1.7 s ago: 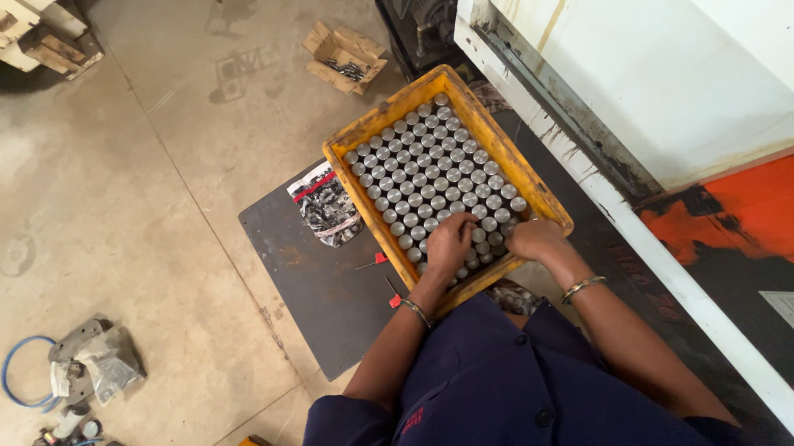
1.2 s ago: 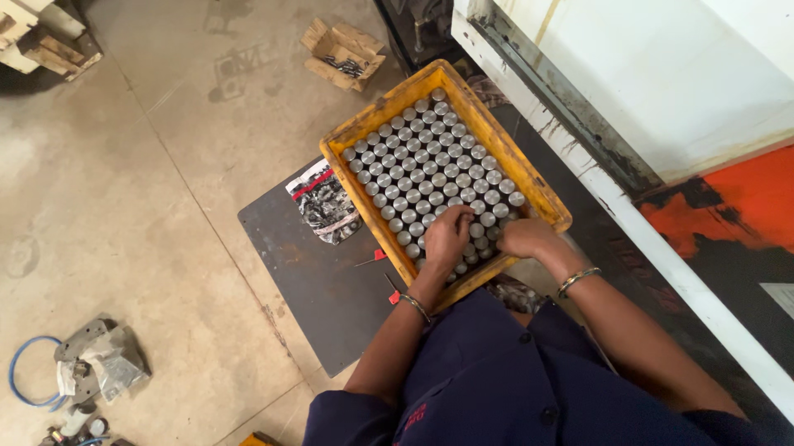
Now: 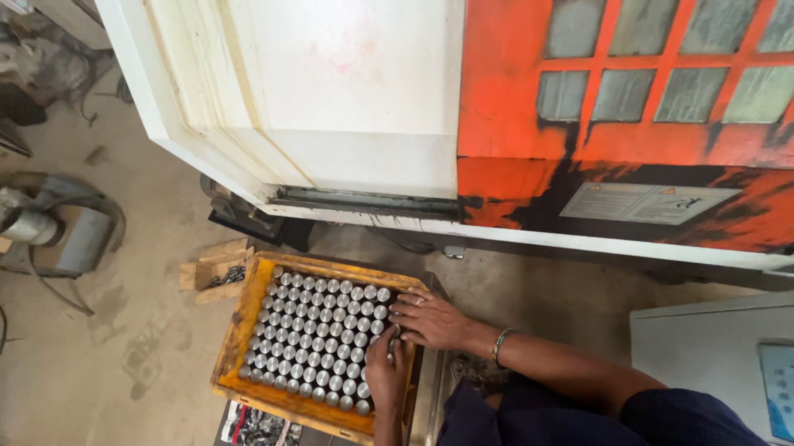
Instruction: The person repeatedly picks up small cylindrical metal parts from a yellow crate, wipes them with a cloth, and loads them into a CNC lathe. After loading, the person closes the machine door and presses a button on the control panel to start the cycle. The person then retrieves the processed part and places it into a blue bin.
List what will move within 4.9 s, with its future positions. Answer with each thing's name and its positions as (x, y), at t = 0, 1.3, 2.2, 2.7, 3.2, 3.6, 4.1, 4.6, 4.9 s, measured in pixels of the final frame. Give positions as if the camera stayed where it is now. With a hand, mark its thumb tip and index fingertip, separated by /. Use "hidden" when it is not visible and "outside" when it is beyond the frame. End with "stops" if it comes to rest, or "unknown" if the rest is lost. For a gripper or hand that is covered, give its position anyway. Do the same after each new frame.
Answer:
left hand: (395, 341)/(390, 329) (533, 85)/(499, 54) (558, 118)/(534, 78) unknown
right hand: (404, 339)/(393, 318) (637, 85)/(665, 26) (646, 97)/(697, 36) (660, 122)/(703, 73) (793, 188)/outside outside outside outside outside

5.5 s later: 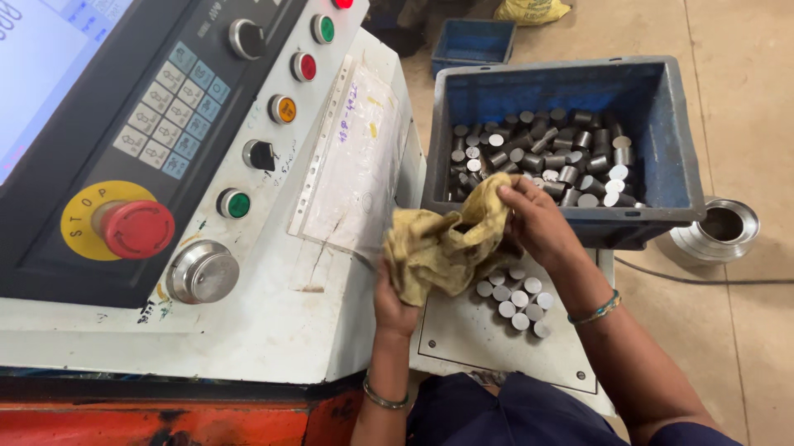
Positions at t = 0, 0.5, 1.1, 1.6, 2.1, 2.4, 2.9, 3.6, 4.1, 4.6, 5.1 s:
yellow cloth rag: (447, 245) (452, 239) (455, 230) (439, 233) (453, 243) (446, 246) (438, 227) (448, 246) (456, 256) stops
small metal cylinder: hidden hidden (471, 187) hidden hidden hidden (451, 247) (488, 265) (544, 269) stops
left hand: (382, 258)/(405, 243) (410, 248)/(442, 236) (428, 226)/(446, 215) (411, 233)/(437, 221) (432, 249)/(440, 237) (410, 240)/(428, 227) (427, 235)/(435, 217) (453, 254)/(449, 240) (447, 260)/(450, 248) (439, 260)/(450, 249) (439, 261)/(450, 248)
right hand: (502, 187)/(489, 187) (516, 183)/(518, 170) (476, 198)/(481, 181) (450, 259)/(449, 221) (461, 231)/(465, 233) (447, 249)/(449, 225) (454, 264)/(460, 232) (497, 280)/(495, 250) (542, 277)/(543, 255) (548, 170)/(549, 156) (553, 169)/(556, 152)

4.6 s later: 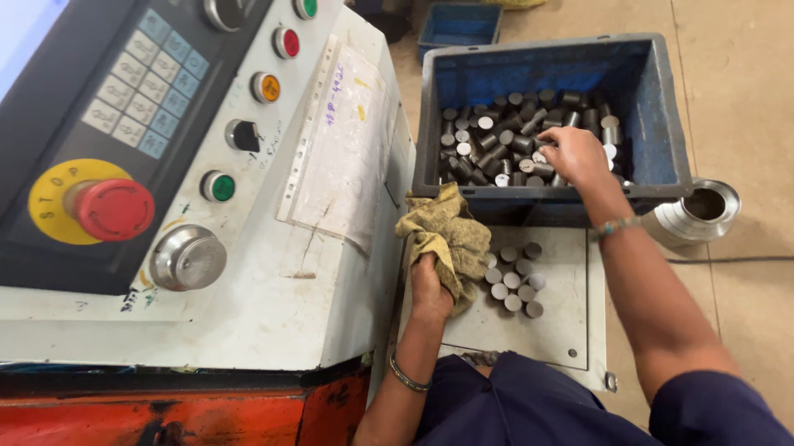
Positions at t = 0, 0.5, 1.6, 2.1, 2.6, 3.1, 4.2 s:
yellow cloth rag: (447, 240) (448, 237) (432, 254) (441, 261) (437, 257) (442, 269) (396, 279)
left hand: (431, 244)/(442, 233) (431, 245)/(442, 232) (431, 254)/(442, 241) (428, 252)/(449, 238) (427, 255)/(439, 241) (444, 261)/(442, 252) (366, 265)/(375, 255)
right hand: (538, 151)/(538, 137) (543, 151)/(545, 133) (450, 274)/(426, 238) (468, 271)/(447, 237) (465, 273)/(453, 240) (464, 280)/(451, 249) (493, 250)/(494, 242)

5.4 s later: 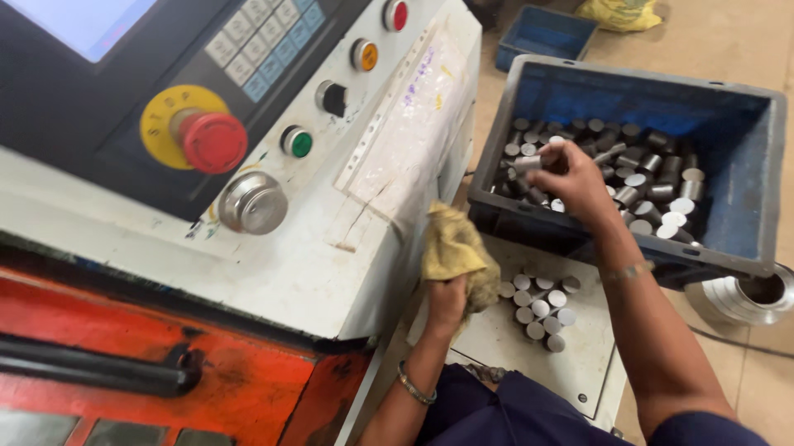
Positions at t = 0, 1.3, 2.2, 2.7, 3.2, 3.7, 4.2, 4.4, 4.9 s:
yellow cloth rag: (457, 254) (432, 328) (432, 328) (432, 328) hidden hidden hidden hidden hidden
orange sliding machine door with window grid: (136, 384) (136, 384) outside outside outside outside outside outside outside
small metal cylinder: (530, 162) (428, 276) (314, 408) outside (107, 434) (84, 405) (64, 379) (57, 370) (10, 390)
left hand: (466, 259)/(450, 235) (320, 308)/(303, 295) (180, 329)/(186, 309) outside outside outside outside outside outside
right hand: (527, 181)/(538, 160) (441, 292)/(430, 262) (321, 438)/(306, 398) outside outside/(84, 441) outside outside outside outside

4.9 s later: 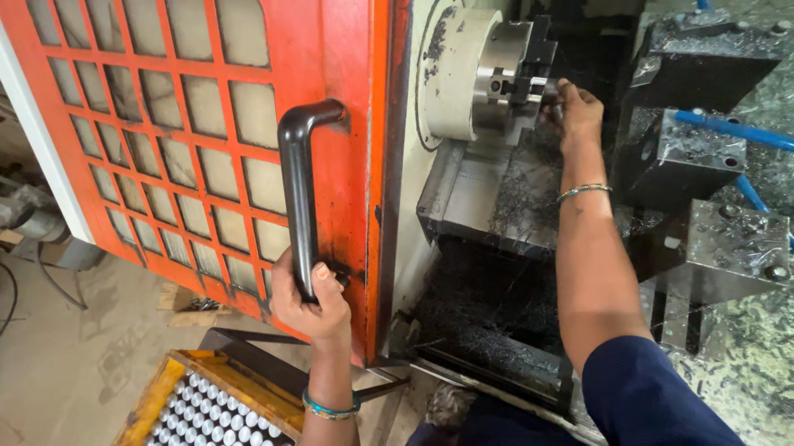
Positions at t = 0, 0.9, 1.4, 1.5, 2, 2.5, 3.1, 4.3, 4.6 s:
orange sliding machine door with window grid: (159, 151) (162, 157) (162, 150) (161, 153) (160, 155) (162, 145) (151, 105) (154, 99) (154, 91)
left hand: (319, 263)/(303, 245) (313, 271)/(306, 251) (311, 270)/(307, 250) (310, 270)/(308, 250) (305, 272)/(306, 249) (307, 272)/(309, 252) (320, 274)/(320, 249) (326, 262)/(324, 234) (331, 257)/(327, 230)
right hand: (561, 71)/(555, 78) (559, 84)/(560, 81) (558, 85)/(559, 82) (557, 86)/(558, 83) (556, 85)/(556, 83) (554, 83)/(556, 78) (589, 162)/(607, 146) unknown

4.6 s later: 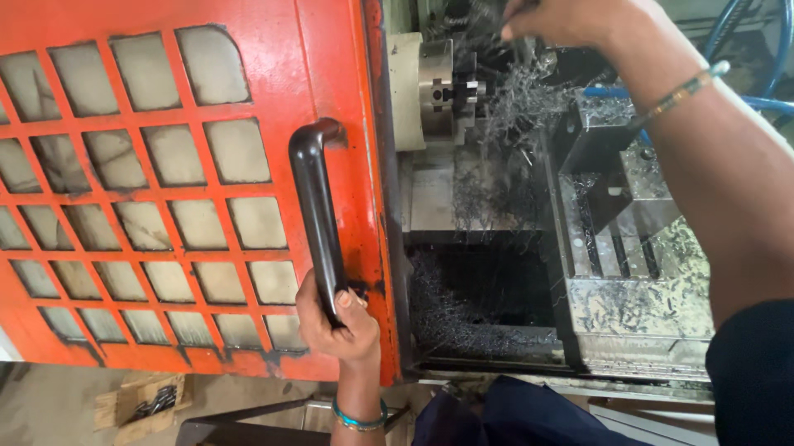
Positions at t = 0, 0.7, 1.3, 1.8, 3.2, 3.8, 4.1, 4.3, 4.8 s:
orange sliding machine door with window grid: (89, 167) (90, 177) (88, 172) (99, 196) (717, 169) (737, 191) (719, 231) stops
small machined metal cylinder: hidden hidden (488, 158) (480, 225) outside outside outside outside outside
left hand: (340, 291)/(322, 267) (328, 287)/(313, 267) (338, 291)/(322, 268) (337, 280)/(338, 259) outside outside outside outside outside/(746, 436)
right hand: (499, 48)/(501, 31) (450, 204)/(435, 199) (472, 151)/(476, 153) (470, 237)/(462, 216) outside outside outside outside outside

